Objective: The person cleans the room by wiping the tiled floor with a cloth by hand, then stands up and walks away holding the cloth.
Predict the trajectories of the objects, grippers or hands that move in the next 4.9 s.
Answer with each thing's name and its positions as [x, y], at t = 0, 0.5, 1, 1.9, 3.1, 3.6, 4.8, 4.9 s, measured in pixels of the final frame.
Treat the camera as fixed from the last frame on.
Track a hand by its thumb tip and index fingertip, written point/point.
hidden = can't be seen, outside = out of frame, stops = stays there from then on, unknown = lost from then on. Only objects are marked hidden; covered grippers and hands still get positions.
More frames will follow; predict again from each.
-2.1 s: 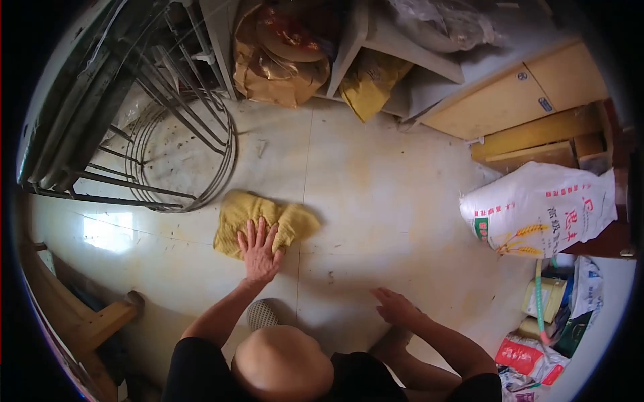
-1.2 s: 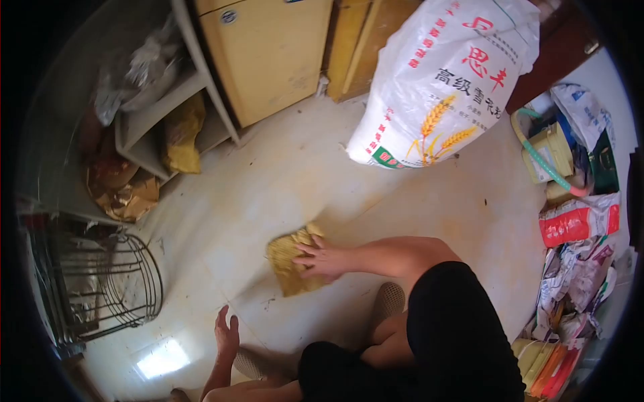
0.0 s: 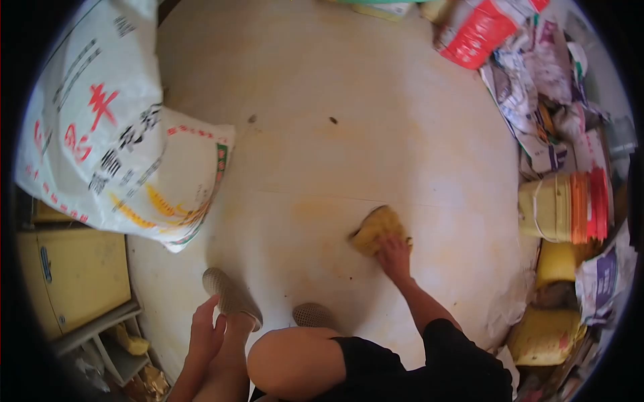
yellow cleaning cloth: [380, 231] [330, 233] [316, 242] [371, 131] [461, 139] [312, 88] [364, 88] [363, 91]
left hand: [223, 319]/[216, 298] [275, 286]/[284, 267] [274, 225]/[282, 214] [218, 249]/[221, 246] [255, 218]/[255, 217] [350, 96]/[342, 96] unknown
right hand: [381, 253]/[380, 239] [331, 257]/[328, 240] [323, 245]/[320, 239] [356, 135]/[366, 138] [449, 138]/[455, 140] [317, 104]/[308, 94] [381, 120]/[381, 103] [379, 123]/[379, 105]

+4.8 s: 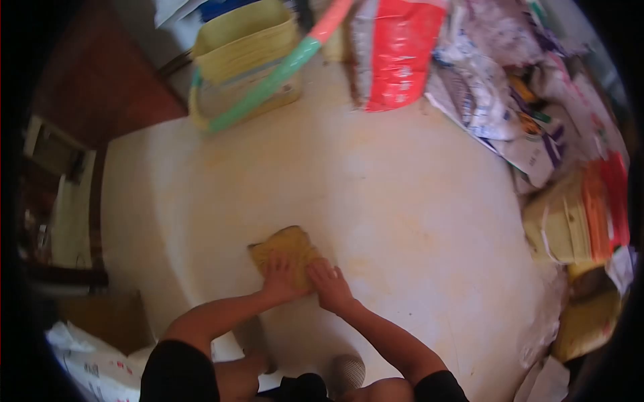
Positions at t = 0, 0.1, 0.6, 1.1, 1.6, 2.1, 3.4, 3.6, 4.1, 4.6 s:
yellow cleaning cloth: [285, 257] [288, 256] [276, 233] [204, 266] [161, 321] [152, 263] [303, 174] [321, 153] [340, 106] [315, 71]
right hand: [318, 287]/[311, 265] [318, 290]/[310, 268] [326, 327]/[321, 306] [252, 288]/[261, 256] [206, 243]/[213, 222] [221, 257]/[217, 238] [294, 193]/[305, 182] [316, 172]/[326, 158] [318, 108]/[327, 96] [314, 70]/[318, 59]

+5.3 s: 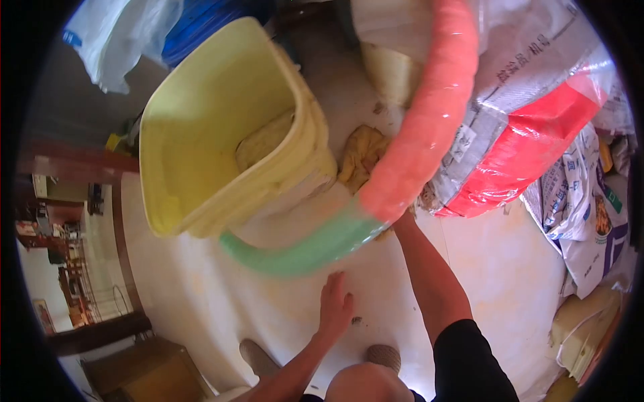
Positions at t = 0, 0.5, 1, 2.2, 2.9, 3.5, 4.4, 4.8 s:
yellow cleaning cloth: [366, 169] [298, 247] [360, 272] [348, 322] [447, 295] [289, 296] [214, 299] [179, 316]
left hand: [348, 296]/[342, 275] [320, 337]/[309, 320] [326, 341]/[316, 326] [329, 334]/[330, 323] [384, 316]/[393, 297] [310, 309]/[292, 293] [226, 324]/[223, 305] [186, 314]/[178, 310]
right hand: [364, 184]/[374, 156] [297, 259]/[296, 244] [357, 281]/[354, 266] [347, 335]/[340, 325] [445, 315]/[454, 299] [300, 320]/[288, 304] [289, 337]/[283, 331] [197, 341]/[196, 335]

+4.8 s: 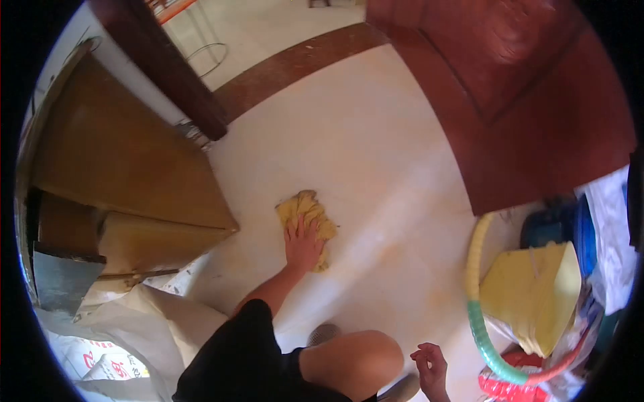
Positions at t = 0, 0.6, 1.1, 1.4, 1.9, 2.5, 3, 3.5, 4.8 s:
yellow cleaning cloth: [306, 225] [251, 202] [230, 160] [234, 172] [262, 234] [231, 263] [251, 280] [289, 194] [421, 137]
left hand: [322, 240]/[313, 219] [270, 202]/[250, 195] [245, 156]/[227, 149] [250, 172]/[230, 166] [284, 239]/[261, 227] [250, 257]/[232, 257] [263, 271]/[244, 273] [312, 211]/[301, 192] [283, 149]/[275, 151]
right hand: [421, 356]/[421, 348] [320, 259]/[314, 244] [335, 214]/[331, 206] [320, 213]/[316, 208] [291, 211]/[285, 210] [322, 226]/[317, 226] [317, 225]/[312, 225] [282, 203]/[275, 195] [414, 137]/[429, 124]

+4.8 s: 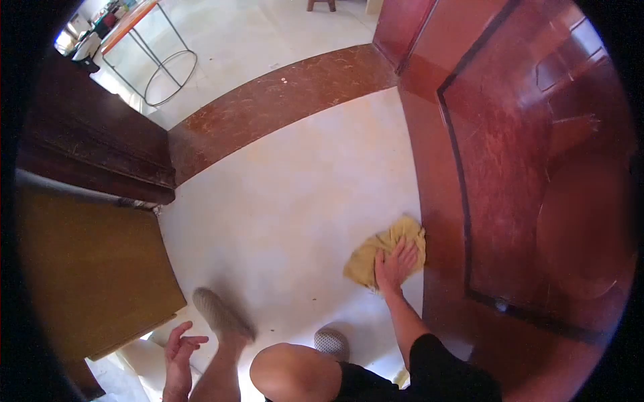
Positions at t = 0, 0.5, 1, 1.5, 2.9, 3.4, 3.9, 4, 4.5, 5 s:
yellow cleaning cloth: [387, 254] [387, 217] [381, 269] [418, 255] [393, 136] [393, 154] [342, 96] [315, 118] [280, 98] [331, 62]
left hand: [192, 343]/[190, 325] [282, 272]/[289, 259] [326, 225]/[335, 218] [293, 188]/[309, 178] [358, 159]/[352, 141] [318, 162]/[318, 138] [315, 165]/[318, 153] [311, 154]/[313, 150] [251, 167]/[234, 149] [251, 170]/[236, 151]
right hand: [380, 252]/[404, 238] [384, 228]/[401, 206] [389, 270]/[398, 265] [422, 269]/[443, 267] [375, 142]/[389, 126] [376, 161]/[389, 145] [331, 110]/[334, 94] [313, 137]/[306, 121] [276, 111]/[269, 101] [320, 58]/[331, 56]

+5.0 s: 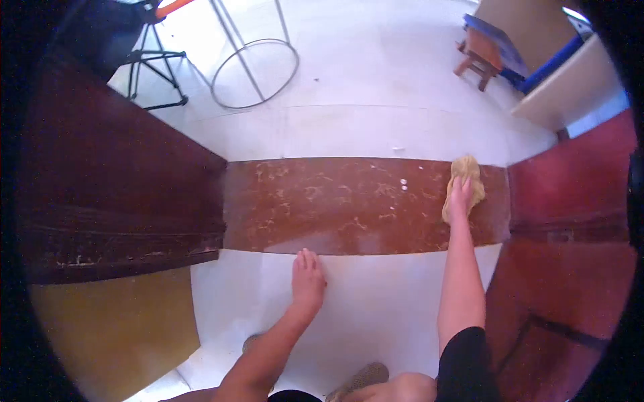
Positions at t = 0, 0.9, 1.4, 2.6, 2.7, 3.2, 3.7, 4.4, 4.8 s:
yellow cleaning cloth: [464, 186] [305, 214] [250, 215] [229, 283] [233, 283] [217, 334] [315, 316] [250, 333] hidden
left hand: [321, 281]/[312, 254] [278, 298]/[260, 282] [269, 298]/[259, 283] [257, 292]/[239, 281] [262, 293]/[237, 277] [230, 334]/[219, 321] [321, 335]/[324, 322] [252, 335]/[261, 328] unknown
right hand: [457, 176]/[466, 173] [312, 230]/[295, 218] [243, 237]/[234, 222] [251, 309]/[235, 296] [286, 286]/[273, 273] [337, 324]/[327, 312] [355, 328]/[348, 312] outside/[410, 398] unknown

